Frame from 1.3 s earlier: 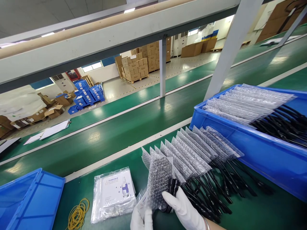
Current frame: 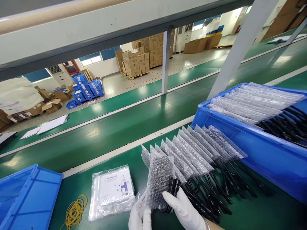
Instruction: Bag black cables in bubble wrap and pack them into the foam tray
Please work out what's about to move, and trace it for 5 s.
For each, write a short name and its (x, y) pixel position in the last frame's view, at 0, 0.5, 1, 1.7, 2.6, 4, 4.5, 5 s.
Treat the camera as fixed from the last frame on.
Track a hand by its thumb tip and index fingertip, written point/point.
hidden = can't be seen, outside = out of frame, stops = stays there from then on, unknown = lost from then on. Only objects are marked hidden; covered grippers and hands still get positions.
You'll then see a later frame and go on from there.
black cable in bubble wrap bag: (160, 183) (160, 183) (159, 182) (160, 182) (160, 183) (170, 174) (165, 173) (155, 223)
white manual in clear plastic bag: hidden (142, 200) (142, 198) (142, 198) (142, 200) (152, 194) (144, 194) outside
right hand: (165, 188)/(158, 171) (165, 189)/(158, 171) (164, 189)/(156, 171) (164, 190)/(157, 172) (164, 190)/(157, 174) (168, 192)/(162, 173) (163, 199)/(159, 179) outside

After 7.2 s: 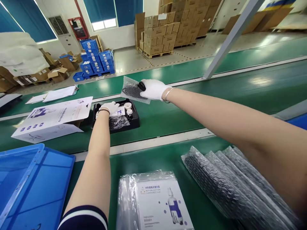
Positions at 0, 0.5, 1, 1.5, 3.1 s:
black cable in bubble wrap bag: (135, 90) (118, 95) (131, 97) (143, 98) (143, 98)
white manual in clear plastic bag: hidden (131, 109) (137, 106) stops
white manual in clear plastic bag: (158, 203) (158, 203) (158, 203) (158, 203) (169, 197)
right hand: (143, 95)/(141, 89) (127, 95)/(123, 92) (130, 101)/(132, 94) (145, 86)/(147, 81) unknown

